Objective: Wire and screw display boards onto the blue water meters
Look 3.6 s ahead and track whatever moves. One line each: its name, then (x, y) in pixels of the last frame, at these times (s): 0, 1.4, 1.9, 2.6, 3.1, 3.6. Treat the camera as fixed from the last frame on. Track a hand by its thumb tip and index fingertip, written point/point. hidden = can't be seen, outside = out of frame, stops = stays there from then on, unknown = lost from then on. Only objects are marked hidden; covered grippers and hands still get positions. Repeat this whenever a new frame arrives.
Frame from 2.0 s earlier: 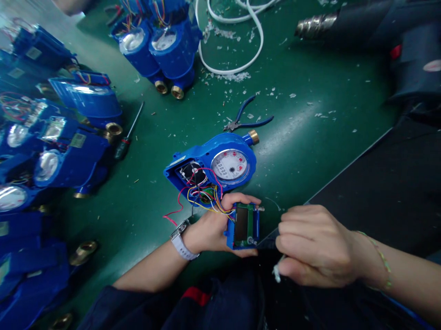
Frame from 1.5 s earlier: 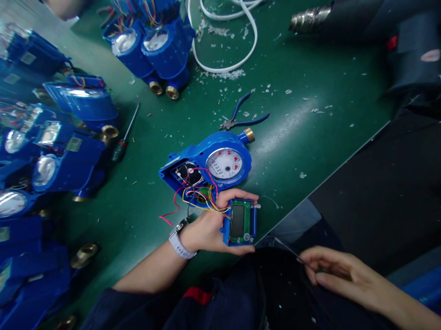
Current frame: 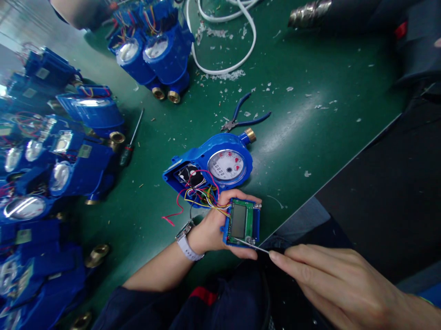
thin metal screwdriver: (258, 248) (255, 247) (254, 246) (249, 246) (249, 248) (237, 303)
left hand: (255, 274)/(244, 200) (253, 270)/(241, 196) (254, 269)/(242, 196) (251, 271)/(244, 199) (250, 274)/(243, 200) (249, 267)/(243, 194)
right hand: (308, 268)/(270, 261) (307, 272)/(269, 259) (302, 268)/(265, 256) (288, 270)/(255, 259) (293, 271)/(259, 258) (290, 327)/(255, 316)

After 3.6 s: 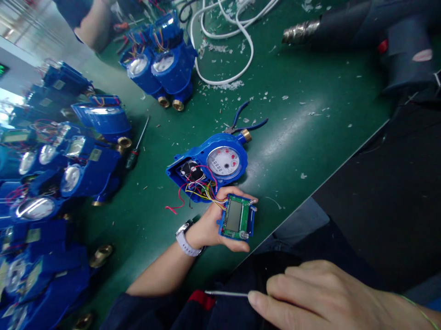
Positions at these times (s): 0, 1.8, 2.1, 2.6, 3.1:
LCD display board in blue holder: (237, 217) (238, 220) (237, 221) (216, 233) (214, 232)
thin metal screwdriver: (236, 294) (266, 244) (263, 232) (244, 222) (228, 221)
left hand: (247, 263)/(242, 194) (248, 262)/(248, 193) (247, 264)/(245, 183) (204, 249)/(221, 201) (230, 256)/(210, 217)
right hand: (284, 315)/(252, 307) (332, 272)/(280, 255) (316, 258)/(278, 237) (276, 237)/(246, 220) (265, 223)/(239, 223)

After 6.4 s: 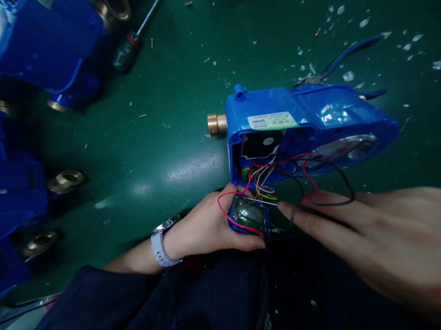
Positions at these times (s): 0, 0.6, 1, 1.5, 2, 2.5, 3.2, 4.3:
open blue water meter with loose wires: (303, 131) (303, 130) (297, 128) (291, 127) stops
thin metal screwdriver: hidden (268, 200) (265, 198) (259, 195) (259, 195) (262, 196) (259, 195) (270, 197)
left hand: (265, 246)/(255, 201) (266, 246)/(256, 202) (265, 244)/(251, 196) (266, 244)/(249, 194) (263, 245)/(249, 193) (268, 242)/(251, 190) (263, 241)/(251, 186) (265, 245)/(250, 191)

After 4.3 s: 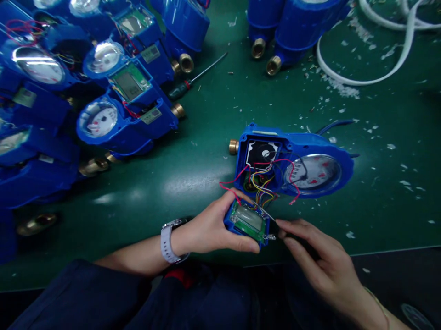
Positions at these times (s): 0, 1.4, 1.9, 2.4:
thin metal screwdriver: (269, 216) (264, 218) (261, 214) (257, 210)
right hand: (286, 236)/(273, 223) (299, 245)/(276, 228) (294, 235)/(271, 224) (283, 227)/(265, 217)

